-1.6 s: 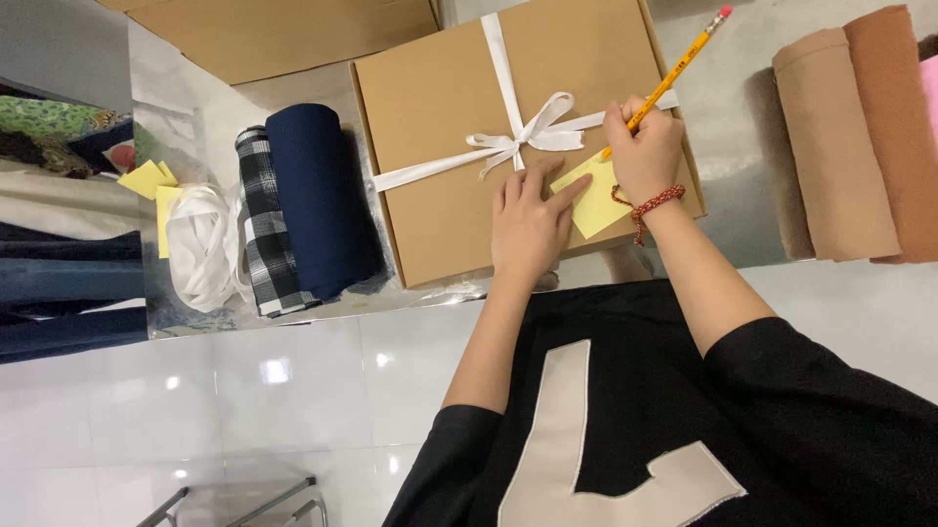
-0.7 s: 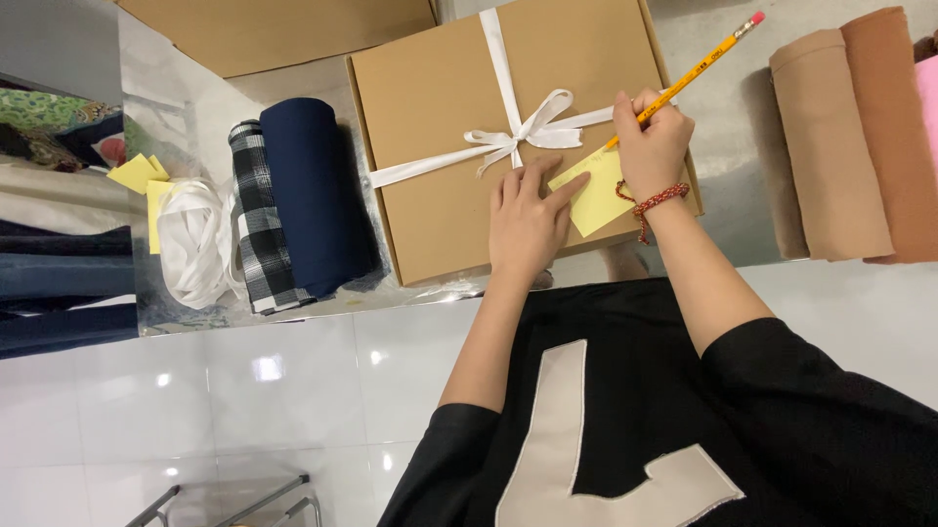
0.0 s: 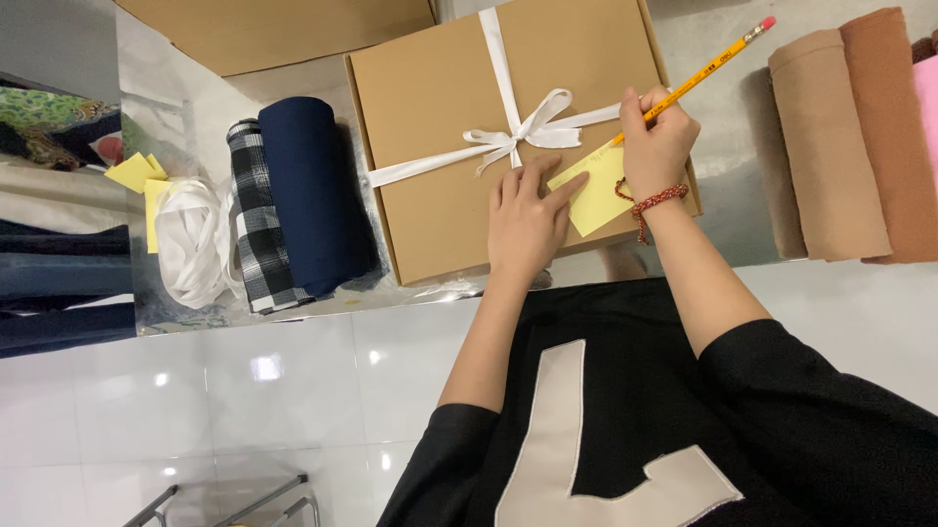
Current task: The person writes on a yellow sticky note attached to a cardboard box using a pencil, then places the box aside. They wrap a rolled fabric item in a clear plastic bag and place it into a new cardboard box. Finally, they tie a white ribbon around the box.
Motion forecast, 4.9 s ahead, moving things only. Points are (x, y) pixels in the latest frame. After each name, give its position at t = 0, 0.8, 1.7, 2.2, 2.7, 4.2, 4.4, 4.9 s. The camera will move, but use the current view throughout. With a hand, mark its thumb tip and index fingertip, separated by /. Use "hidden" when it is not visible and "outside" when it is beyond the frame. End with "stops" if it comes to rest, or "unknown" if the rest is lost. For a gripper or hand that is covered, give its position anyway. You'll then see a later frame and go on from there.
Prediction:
yellow pencil with pink eraser: (692, 82) (627, 112) (626, 112) (643, 107) (631, 109) (676, 162) (656, 172) (684, 165)
left hand: (562, 198)/(584, 178) (560, 206)/(579, 191) (550, 202)/(577, 199) (550, 202)/(578, 198) (550, 200)/(580, 198) (562, 191)/(564, 171) (567, 189)/(565, 171) (544, 179)/(535, 152)
right hand: (630, 89)/(644, 129) (570, 127)/(580, 158) (568, 131)/(580, 158) (585, 121)/(592, 154) (577, 129)/(587, 157) (642, 112)/(625, 112) (624, 126)/(622, 119) (625, 129)/(628, 126)

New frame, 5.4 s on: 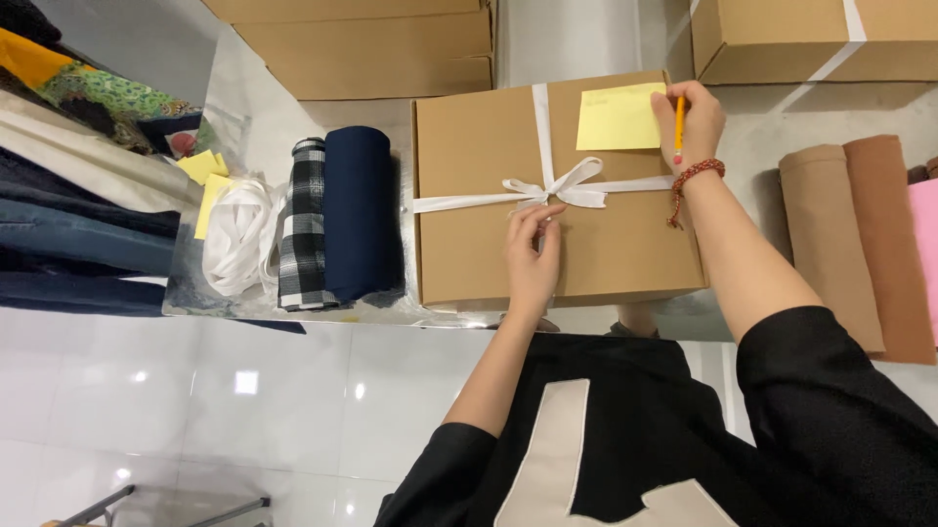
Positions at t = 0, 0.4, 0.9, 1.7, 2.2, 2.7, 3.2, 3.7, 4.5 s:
yellow pencil with pink eraser: (680, 126) (638, 147) (641, 154) (621, 139) (603, 127) (622, 130) stops
yellow sticky note: (620, 117) (585, 145) (581, 158) (584, 144) stops
left hand: (551, 224)/(564, 208) (550, 225)/(561, 210) (553, 216)/(564, 201) (552, 172)/(549, 145) (549, 173)/(550, 147) (547, 168)/(551, 145) (546, 166)/(555, 144) (547, 167)/(557, 144) (551, 173)/(556, 146)
right hand: (656, 94)/(661, 104) (606, 123)/(617, 122) (609, 140)/(613, 137) (597, 120)/(614, 119) (572, 122)/(616, 107) (613, 105)/(627, 107) (586, 136)/(628, 114) (608, 114)/(637, 110) (612, 116)/(626, 113)

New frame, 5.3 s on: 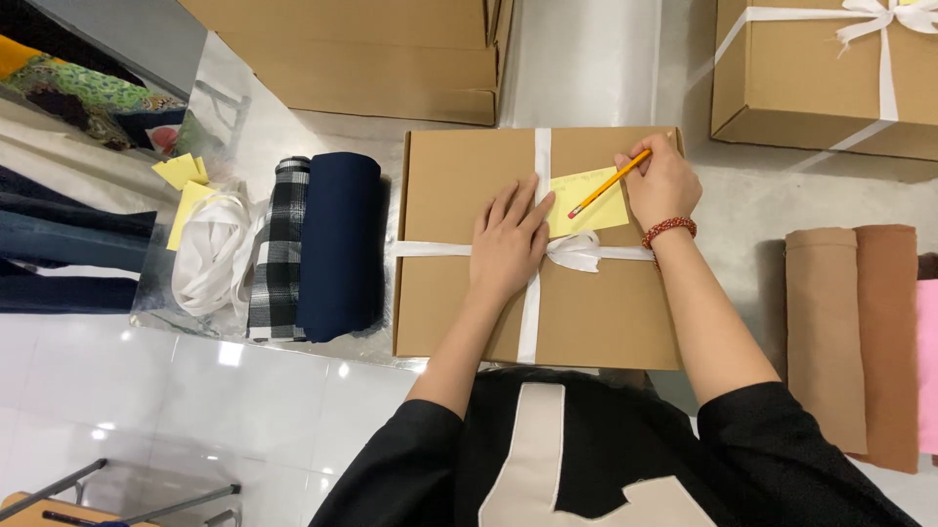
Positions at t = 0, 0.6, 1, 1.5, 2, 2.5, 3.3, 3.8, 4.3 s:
yellow pencil with pink eraser: (611, 181) (619, 187) (619, 188) (623, 182) (625, 182) (625, 183) (625, 172) (628, 171) (617, 171)
right hand: (618, 158)/(633, 159) (622, 154)/(636, 157) (622, 155)/(636, 156) (620, 153)/(636, 158) (619, 151)/(640, 154) (615, 153)/(640, 154) (598, 175)/(631, 143) (617, 163)/(632, 140) (587, 187)/(626, 149)

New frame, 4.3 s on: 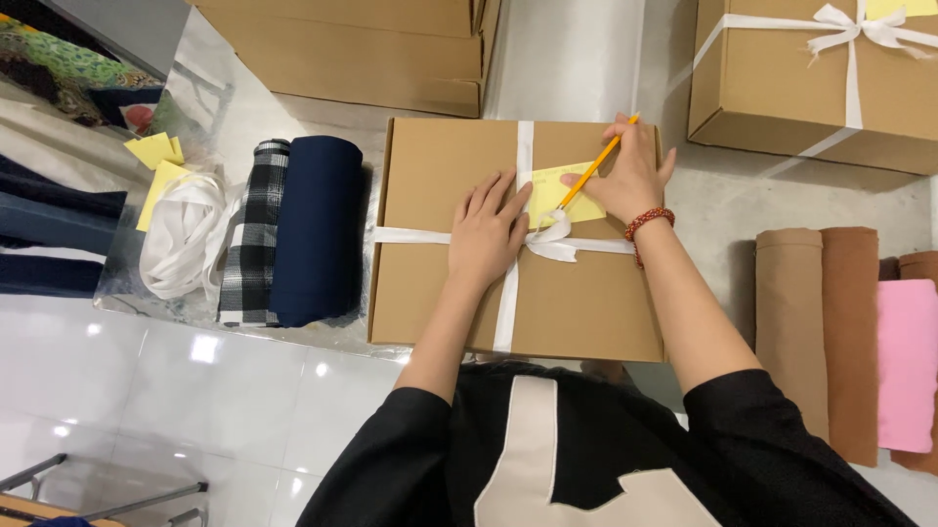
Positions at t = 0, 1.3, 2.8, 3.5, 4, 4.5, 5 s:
right hand: (565, 180)/(604, 144) (594, 167)/(607, 145) (591, 165)/(617, 134) (594, 179)/(617, 142) (598, 180)/(615, 144) (595, 158)/(614, 142) (599, 169)/(616, 143)

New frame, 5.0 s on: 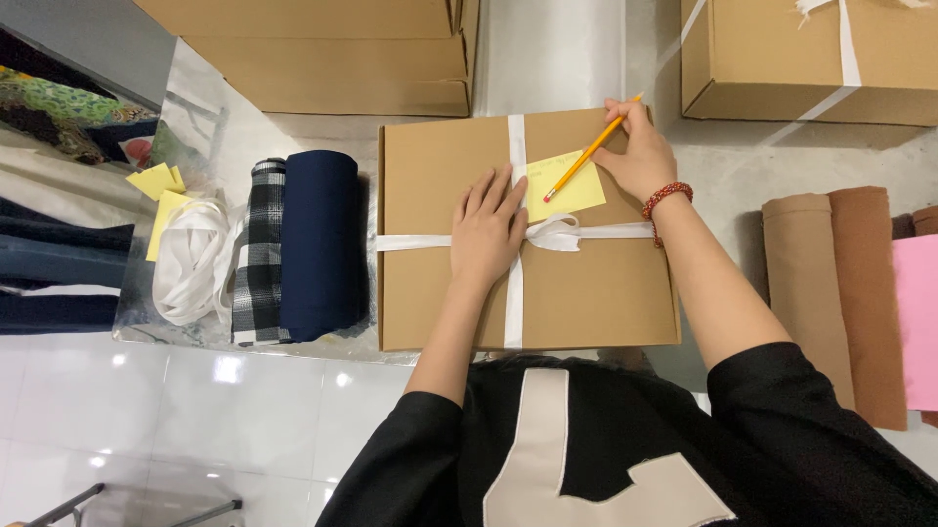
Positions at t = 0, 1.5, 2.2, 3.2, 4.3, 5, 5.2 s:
yellow pencil with pink eraser: (594, 148) (597, 149) (599, 151) (411, 133) (300, 112) stops
left hand: (522, 213)/(525, 182) (521, 209)/(524, 180) (520, 210)/(525, 180) (426, 161)/(417, 137) (327, 93)/(324, 112) (309, 97)/(290, 103) (293, 82)/(278, 73)
right hand: (594, 155)/(609, 127) (589, 148)/(613, 127) (588, 153)/(614, 129) (439, 156)/(437, 111) (418, 180)/(420, 142) stops

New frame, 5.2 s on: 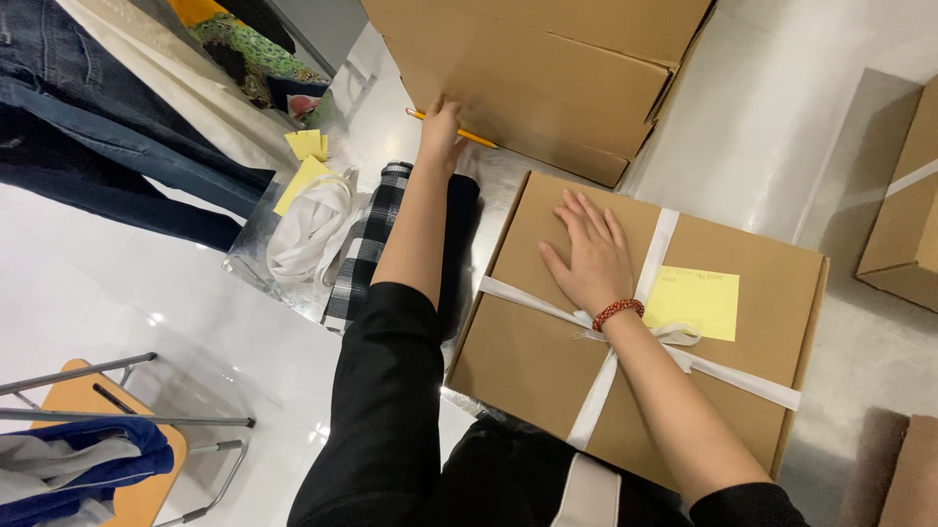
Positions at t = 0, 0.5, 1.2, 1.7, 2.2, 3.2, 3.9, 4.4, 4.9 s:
cardboard box tied with white ribbon: (633, 331) (633, 331) (633, 331) (633, 331) (625, 333) (614, 365) (606, 386) (611, 389) (637, 380)
left hand: (456, 106)/(444, 89) (522, 255)/(506, 213) (509, 270)/(494, 240) (507, 271)/(490, 240) (507, 271)/(489, 241) (494, 297)/(477, 266) (452, 361)/(458, 342) (444, 355)/(461, 354) (455, 357)/(476, 354)
right hand: (543, 244)/(555, 213) (537, 253)/(551, 218) (583, 277)/(586, 247) (744, 341)/(790, 315) (745, 335)/(785, 315) (743, 399)/(803, 380) (730, 477)/(736, 466) (753, 507)/(729, 479) (805, 515)/(783, 496)

